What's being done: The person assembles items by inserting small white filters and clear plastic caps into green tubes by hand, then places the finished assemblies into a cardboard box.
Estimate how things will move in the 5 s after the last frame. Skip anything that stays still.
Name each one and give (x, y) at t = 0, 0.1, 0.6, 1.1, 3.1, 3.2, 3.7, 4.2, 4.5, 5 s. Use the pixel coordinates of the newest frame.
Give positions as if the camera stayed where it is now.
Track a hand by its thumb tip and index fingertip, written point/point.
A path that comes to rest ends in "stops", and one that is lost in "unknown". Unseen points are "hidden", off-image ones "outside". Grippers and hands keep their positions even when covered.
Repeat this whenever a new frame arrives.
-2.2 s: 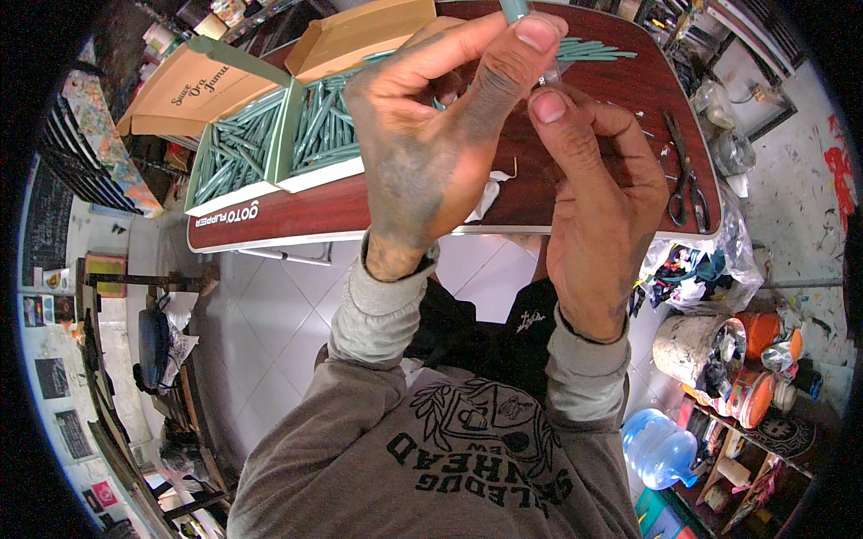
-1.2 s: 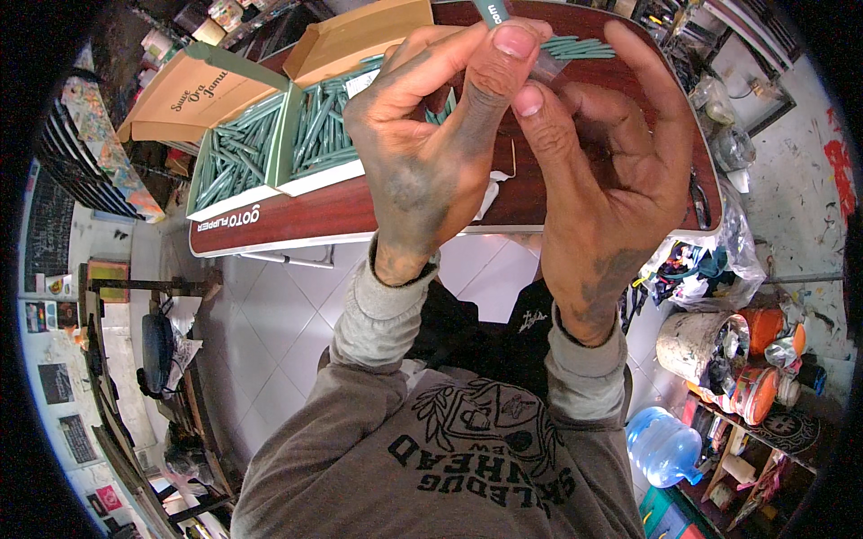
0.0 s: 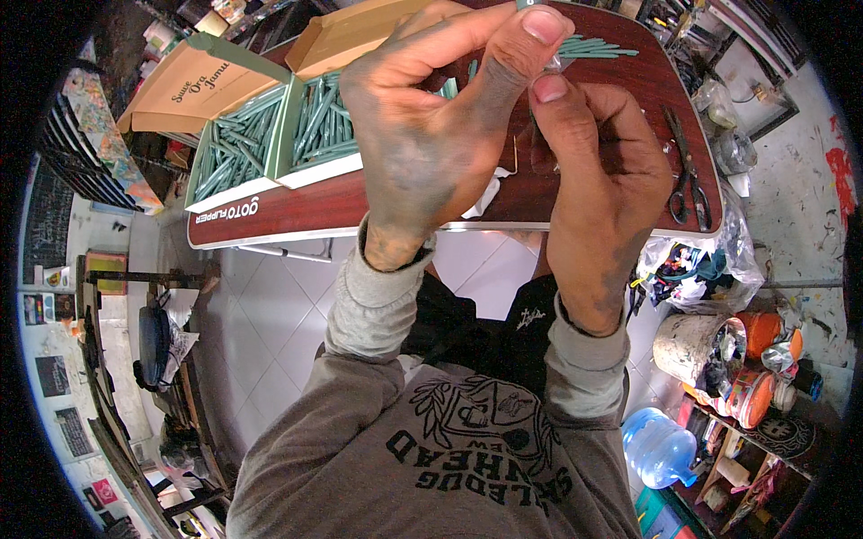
green pen-like tube: (537, 20) (535, 21) (532, 67) (519, 51) (679, 193) (688, 241) (659, 459) (633, 328) (556, 259) (501, 338)
clear plastic sleeve: (545, 97) (543, 97) (534, 110) (529, 95) (649, 274) (660, 301) (642, 469) (626, 343) (556, 259) (501, 338)
left hand: (546, 24)/(542, 21) (546, 22)/(541, 19) (546, 11)/outside outside (681, 345)/(692, 277) (665, 388)/(688, 313) (745, 487)/(772, 407) (646, 488)/(702, 374) (607, 179)/(629, 235) (508, 284)/(527, 298)
right hand: (548, 86)/(541, 100) (542, 82)/(537, 97) (548, 104)/(541, 119) (568, 147)/(559, 104) (627, 360)/(594, 333) (617, 405)/(580, 381) (602, 490)/(556, 469) (590, 402)/(544, 406) (558, 338)/(528, 364) (550, 342)/(531, 347)

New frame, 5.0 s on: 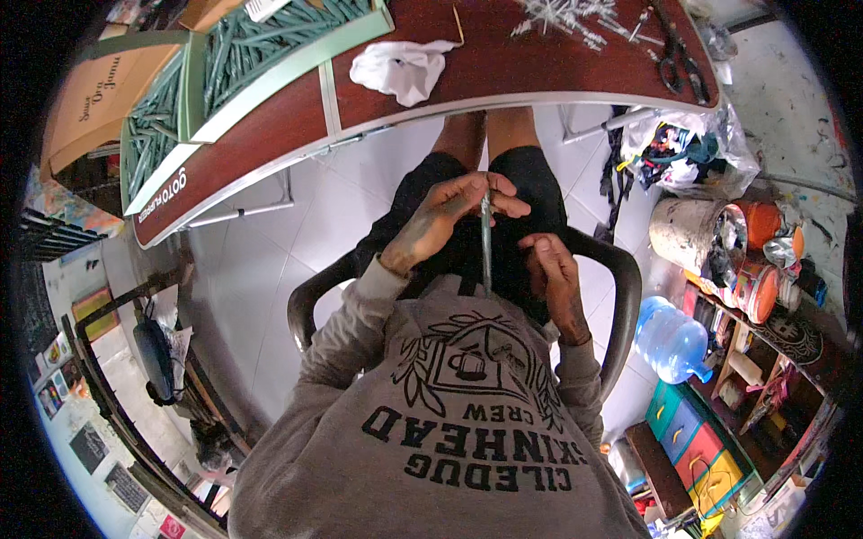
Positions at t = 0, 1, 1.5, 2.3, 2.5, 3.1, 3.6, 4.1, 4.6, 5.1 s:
green pen-like tube: (485, 243) (476, 208) (476, 212) (477, 215) (474, 212) (472, 213) (473, 212) (473, 210) (473, 216) (472, 224)
clear plastic sleeve: (485, 243) (476, 208) (476, 212) (477, 215) (474, 212) (472, 213) (473, 212) (473, 210) (473, 216) (472, 224)
left hand: (481, 177)/(507, 191) (456, 166)/(483, 178) (461, 171)/(481, 183) (453, 178)/(471, 188) (449, 175)/(467, 184) (449, 172)/(465, 181) (451, 171)/(467, 181) (452, 171)/(470, 180) (459, 178)/(474, 192) (462, 187)/(477, 202)
right hand: (545, 239)/(522, 247) (482, 242)/(488, 242) (482, 242)/(487, 241) (483, 244)/(490, 242) (485, 237)/(496, 233) (481, 241)/(489, 236) (480, 241)/(486, 237) (482, 242)/(486, 238) (483, 241)/(485, 238) (485, 256)/(488, 242)

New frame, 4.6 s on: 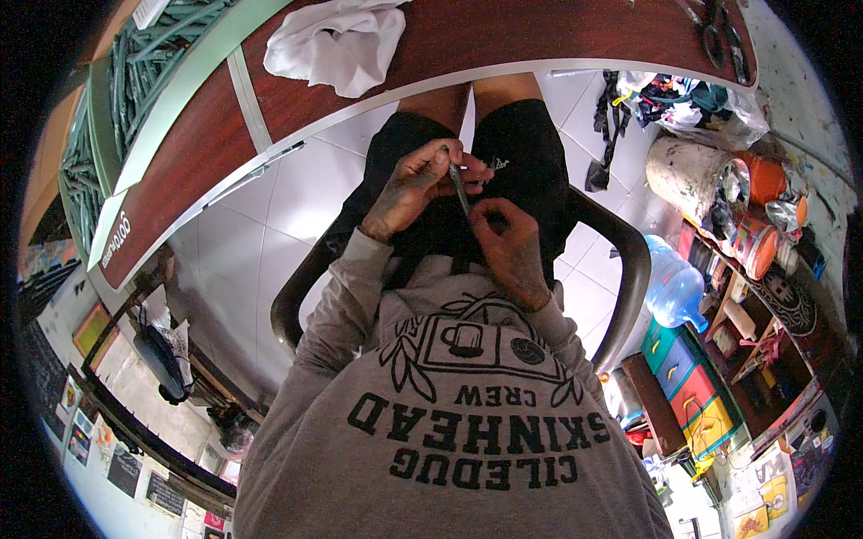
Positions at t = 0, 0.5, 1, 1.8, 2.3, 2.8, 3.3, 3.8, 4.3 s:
green pen-like tube: (460, 191) (459, 200) (466, 204) (485, 214) (486, 211) (485, 215) (490, 210) (489, 208) (486, 200)
clear plastic sleeve: (460, 191) (459, 200) (466, 204) (485, 214) (486, 211) (485, 215) (490, 210) (489, 208) (486, 200)
left hand: (440, 153)/(459, 162) (444, 164)/(463, 176) (455, 170)/(476, 180) (489, 190)/(510, 187) (490, 185)/(506, 183) (497, 184)/(518, 188) (506, 180)/(516, 189) (503, 175)/(518, 190) (491, 156)/(511, 171)
right hand: (473, 216)/(475, 211) (476, 232)/(479, 215) (481, 230)/(484, 227) (487, 230)/(493, 232) (493, 230)/(494, 231) (508, 232)/(514, 244) (537, 192)/(530, 207) (552, 163)/(552, 180) (651, 131)/(648, 153)

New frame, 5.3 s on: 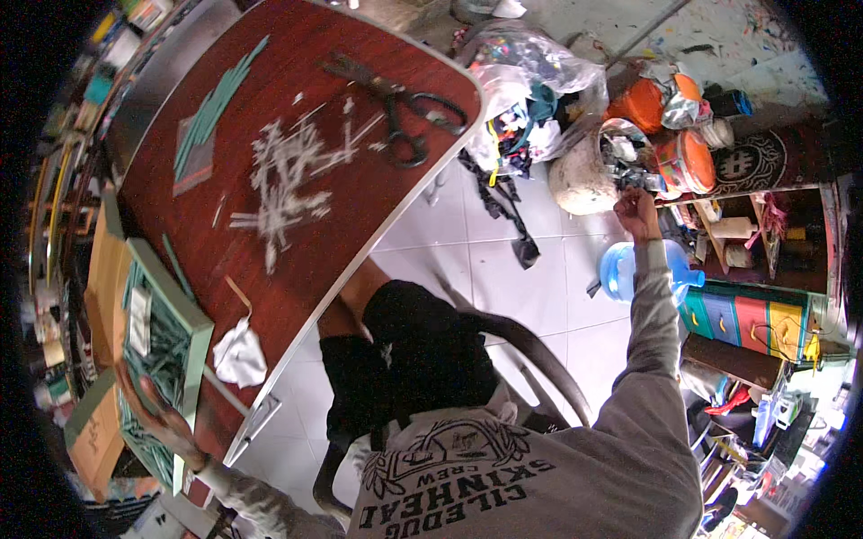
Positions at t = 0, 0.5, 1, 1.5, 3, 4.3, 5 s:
green pen-like tube: hidden hidden hidden hidden (257, 372) (253, 240) (242, 287)
clear plastic sleeve: hidden hidden hidden hidden hidden (274, 211) (250, 234)
left hand: (142, 382)/(122, 364) (267, 408)/(244, 398) (246, 390)/(233, 380) (222, 394)/(216, 389) (247, 390)/(248, 345) (286, 218)/(297, 223) (268, 258)/(275, 251)
right hand: (633, 185)/(628, 185) (629, 150)/(632, 147) (480, 353)/(456, 316) (400, 355)/(392, 313) (301, 374)/(299, 363) (322, 199)/(326, 195) (296, 257)/(294, 246)

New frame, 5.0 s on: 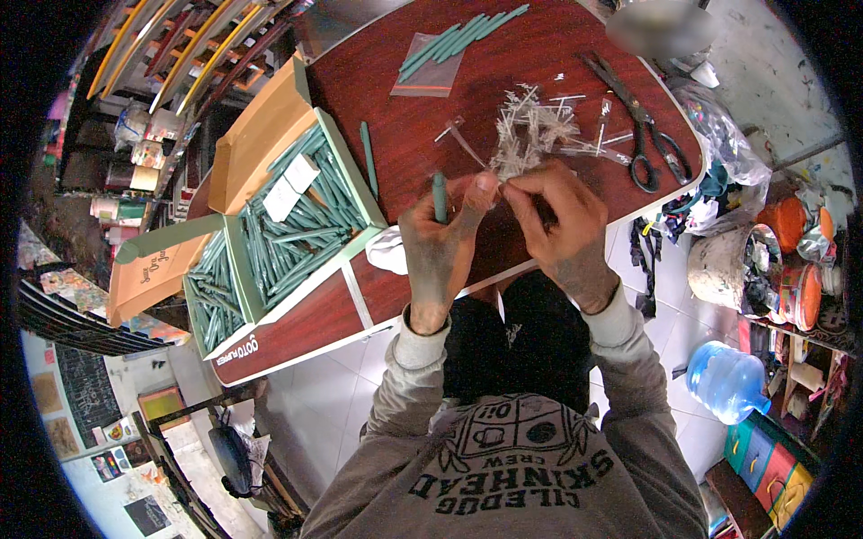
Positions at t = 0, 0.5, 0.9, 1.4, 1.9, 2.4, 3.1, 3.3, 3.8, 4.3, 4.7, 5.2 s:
green pen-like tube: (440, 199) (401, 243) (383, 246) (373, 255) (366, 283) (293, 287) (333, 326) (345, 343) (352, 338) (363, 346) (370, 347) (363, 341)
clear plastic sleeve: (475, 155) (450, 183) (410, 189) (398, 196) (405, 224) (397, 249) (450, 304) (447, 308) (450, 302) stops
left hand: (487, 185)/(487, 184) (472, 229)/(475, 217) (425, 228)/(451, 234) (412, 227)/(443, 235) (414, 242)/(442, 241) (319, 233)/(338, 217) (421, 316)/(415, 305) (422, 316)/(415, 306) (431, 309)/(421, 296) (438, 308)/(429, 299) (442, 308)/(433, 299) (436, 305)/(426, 296)
right hand: (513, 197)/(518, 186) (501, 238)/(515, 224) (481, 277)/(492, 234) (442, 290)/(458, 244) (454, 288)/(462, 243) (459, 284)/(461, 276) (467, 325)/(451, 285) (470, 312)/(444, 295) (474, 303)/(447, 295) (474, 303)/(456, 294) (472, 316)/(460, 291) (478, 296)/(456, 290)

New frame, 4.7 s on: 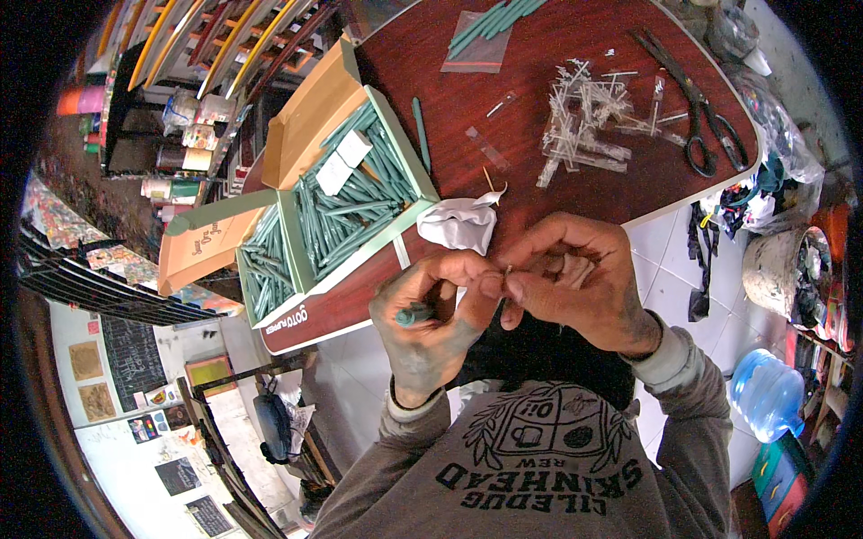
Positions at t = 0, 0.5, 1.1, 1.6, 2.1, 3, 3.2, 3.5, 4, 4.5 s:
green pen-like tube: (413, 315) (405, 308) (408, 310) (409, 309) (409, 308) (412, 305) (412, 307) (418, 314) (427, 327) (417, 319)
left hand: (488, 280)/(480, 270) (482, 276)/(473, 266) (483, 279)/(476, 270) (485, 279)/(479, 269) (486, 280)/(477, 269) (486, 277)/(479, 269) (487, 278)/(479, 271) (493, 282)/(486, 273) (497, 290)/(493, 283) (483, 286)/(476, 279)
right hand: (518, 289)/(507, 263) (525, 268)/(503, 262) (522, 272)/(503, 265) (522, 269)/(506, 269) (523, 267)/(505, 270) (524, 268)/(505, 264) (523, 269)/(506, 267) (527, 272)/(513, 268) (527, 282)/(521, 272) (524, 276)/(507, 271)

